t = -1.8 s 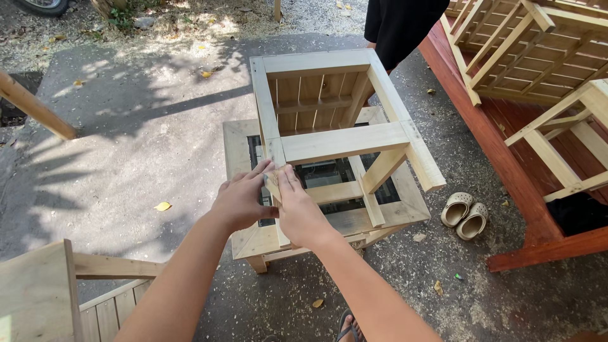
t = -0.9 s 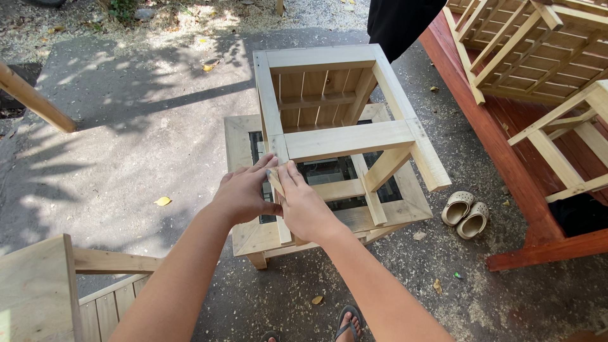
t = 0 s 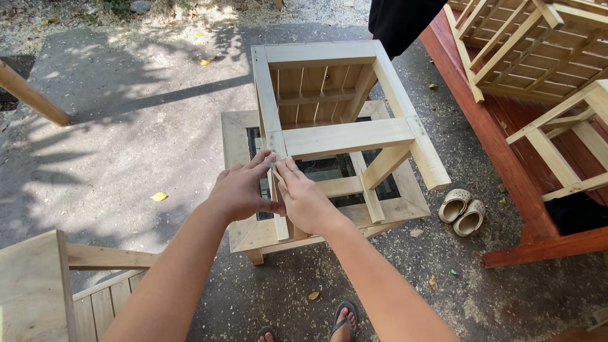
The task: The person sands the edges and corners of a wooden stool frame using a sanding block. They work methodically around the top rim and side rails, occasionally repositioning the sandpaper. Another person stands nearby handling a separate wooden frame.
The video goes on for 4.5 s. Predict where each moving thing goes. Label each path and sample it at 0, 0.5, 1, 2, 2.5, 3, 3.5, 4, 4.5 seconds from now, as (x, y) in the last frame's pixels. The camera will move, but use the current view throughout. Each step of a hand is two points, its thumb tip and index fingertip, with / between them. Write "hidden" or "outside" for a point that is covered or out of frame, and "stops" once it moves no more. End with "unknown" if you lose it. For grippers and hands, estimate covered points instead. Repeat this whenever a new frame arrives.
sandpaper sheet, grey with tan backing: (278, 177) (285, 195) (314, 197) (286, 196) (288, 221) (284, 212) (289, 201) (290, 232) (289, 217)
left hand: (286, 218)/(275, 152) (284, 221)/(272, 155) (289, 165)/(270, 136) (274, 168)/(268, 147) stops
right hand: (284, 196)/(281, 170) (283, 195)/(279, 171) (327, 181)/(312, 181) (287, 193)/(279, 179) (287, 193)/(286, 181) (285, 182)/(279, 175) (290, 182)/(275, 175) (297, 188)/(279, 183) (295, 184)/(274, 185)

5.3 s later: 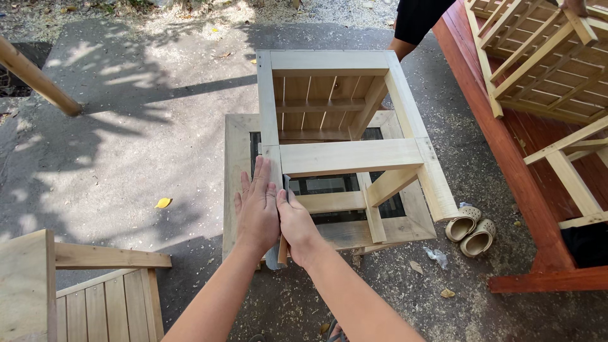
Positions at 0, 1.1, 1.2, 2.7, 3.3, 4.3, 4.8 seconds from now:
sandpaper sheet, grey with tan backing: (282, 228) (350, 206) (382, 186) (405, 130) (424, 148) (395, 126) (336, 147)
left hand: (273, 185)/(267, 160) (278, 193)/(256, 161) (275, 198)/(253, 164) (366, 135)/(352, 151) (362, 135)/(349, 145) (327, 128)/(319, 145) (299, 116)/(296, 126)
right hand: (283, 196)/(269, 189) (374, 177)/(351, 184) (410, 159)/(387, 162) (391, 145)/(400, 119) (387, 157)/(380, 135) (373, 149)/(362, 134) (345, 152)/(330, 141)

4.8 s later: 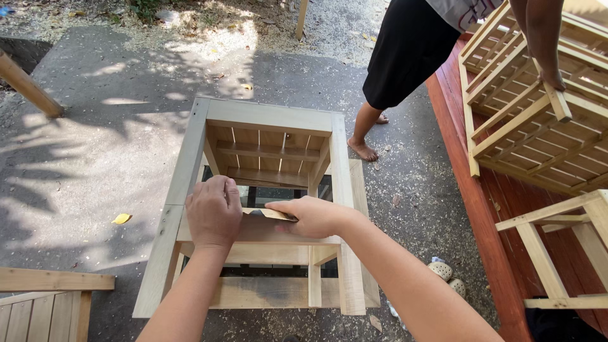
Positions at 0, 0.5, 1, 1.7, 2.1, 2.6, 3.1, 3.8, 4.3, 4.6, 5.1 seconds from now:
sandpaper sheet, grey with tan backing: (271, 214) (280, 198) (273, 201) (276, 204) (287, 204) (284, 205) (289, 203) (284, 206) (259, 206) (296, 200) (341, 220)
left hand: (231, 182)/(230, 189) (235, 184)/(233, 183) (235, 183)/(233, 181) (237, 184)/(235, 182) (236, 186)/(235, 184) (236, 183)/(234, 183) (237, 184)/(236, 184) (231, 185)/(230, 178) (234, 187)/(233, 179) (242, 185)/(242, 192) (306, 212)/(295, 221)
right hand: (277, 222)/(269, 205) (295, 213)/(303, 216) (293, 210)/(298, 211) (323, 207)/(301, 210) (326, 210)/(306, 217) (326, 208)/(302, 215) (324, 210)/(301, 219) (319, 213)/(277, 212) (301, 214)/(267, 206) (340, 208)/(318, 209) (322, 240)/(344, 205)

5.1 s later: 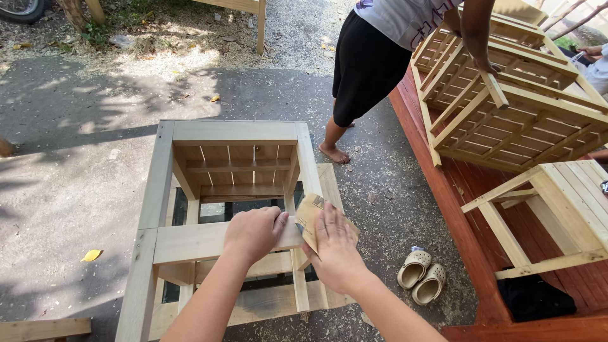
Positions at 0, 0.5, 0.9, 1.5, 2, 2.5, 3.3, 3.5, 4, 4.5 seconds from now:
sandpaper sheet, grey with tan backing: (318, 219) (327, 237) (329, 225) (323, 231) (312, 205) (306, 187) (314, 232) (306, 179) (304, 195) (311, 226)
left hand: (284, 215)/(276, 225) (282, 212)/(272, 224) (282, 214)/(271, 226) (279, 212)/(267, 222) (273, 212)/(257, 192) (274, 212)/(261, 232) (274, 213)/(262, 217) (274, 216)/(260, 214) (273, 212)/(254, 180) (268, 212)/(249, 184)
right hand: (302, 240)/(319, 204) (307, 266)/(316, 229) (301, 239)/(308, 208) (304, 253)/(310, 221) (297, 226)/(307, 197) (292, 199)/(303, 174) (303, 247)/(312, 217) (291, 188)/(305, 164) (291, 202)/(303, 175) (299, 240)/(309, 209)

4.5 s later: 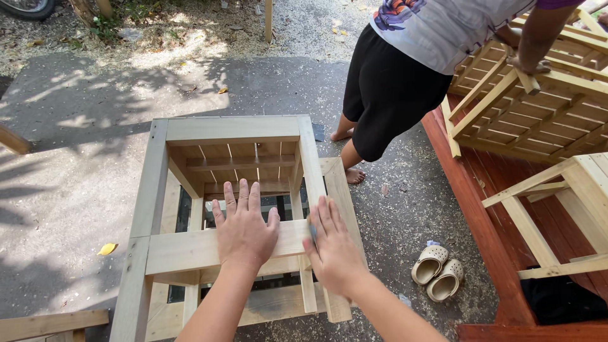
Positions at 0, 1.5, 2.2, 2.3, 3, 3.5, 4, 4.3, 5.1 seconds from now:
sandpaper sheet, grey with tan backing: (319, 226) (306, 161) (305, 178) (311, 205) (330, 241) (326, 230) (321, 199) (314, 228) (308, 178)
right hand: (306, 241)/(317, 208) (291, 165)/(305, 142) (293, 188)/(307, 161) (299, 221)/(309, 192) (299, 264)/(307, 226) (293, 246)/(305, 209) (291, 206)/(304, 177) (299, 241)/(309, 206) (291, 183)/(307, 158)

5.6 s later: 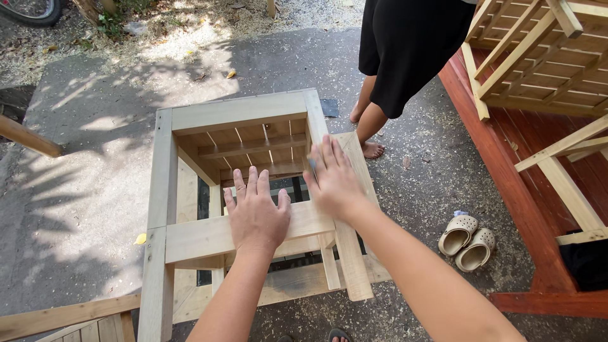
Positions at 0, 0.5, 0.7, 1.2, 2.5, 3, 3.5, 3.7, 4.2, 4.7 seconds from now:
sandpaper sheet, grey with tan backing: (322, 164) (329, 207) (319, 144) (331, 187) (332, 168) (332, 197) (340, 241) (325, 162) (338, 200) (341, 240)
left hand: (282, 193)/(261, 172) (281, 193)/(260, 171) (280, 191)/(259, 170) (284, 186)/(264, 166) (302, 210)/(287, 185) (296, 199)/(279, 183) (296, 199)/(278, 180) (297, 200)/(279, 182) (299, 201)/(284, 185) (301, 203)/(285, 192)
right hand: (307, 173)/(317, 145) (317, 222)/(324, 186) (303, 151)/(317, 127) (316, 196)/(328, 164) (317, 175)/(333, 147) (320, 205)/(330, 174) (329, 255)/(336, 217) (310, 169)/(323, 140) (325, 208)/(335, 175) (334, 253)/(343, 212)

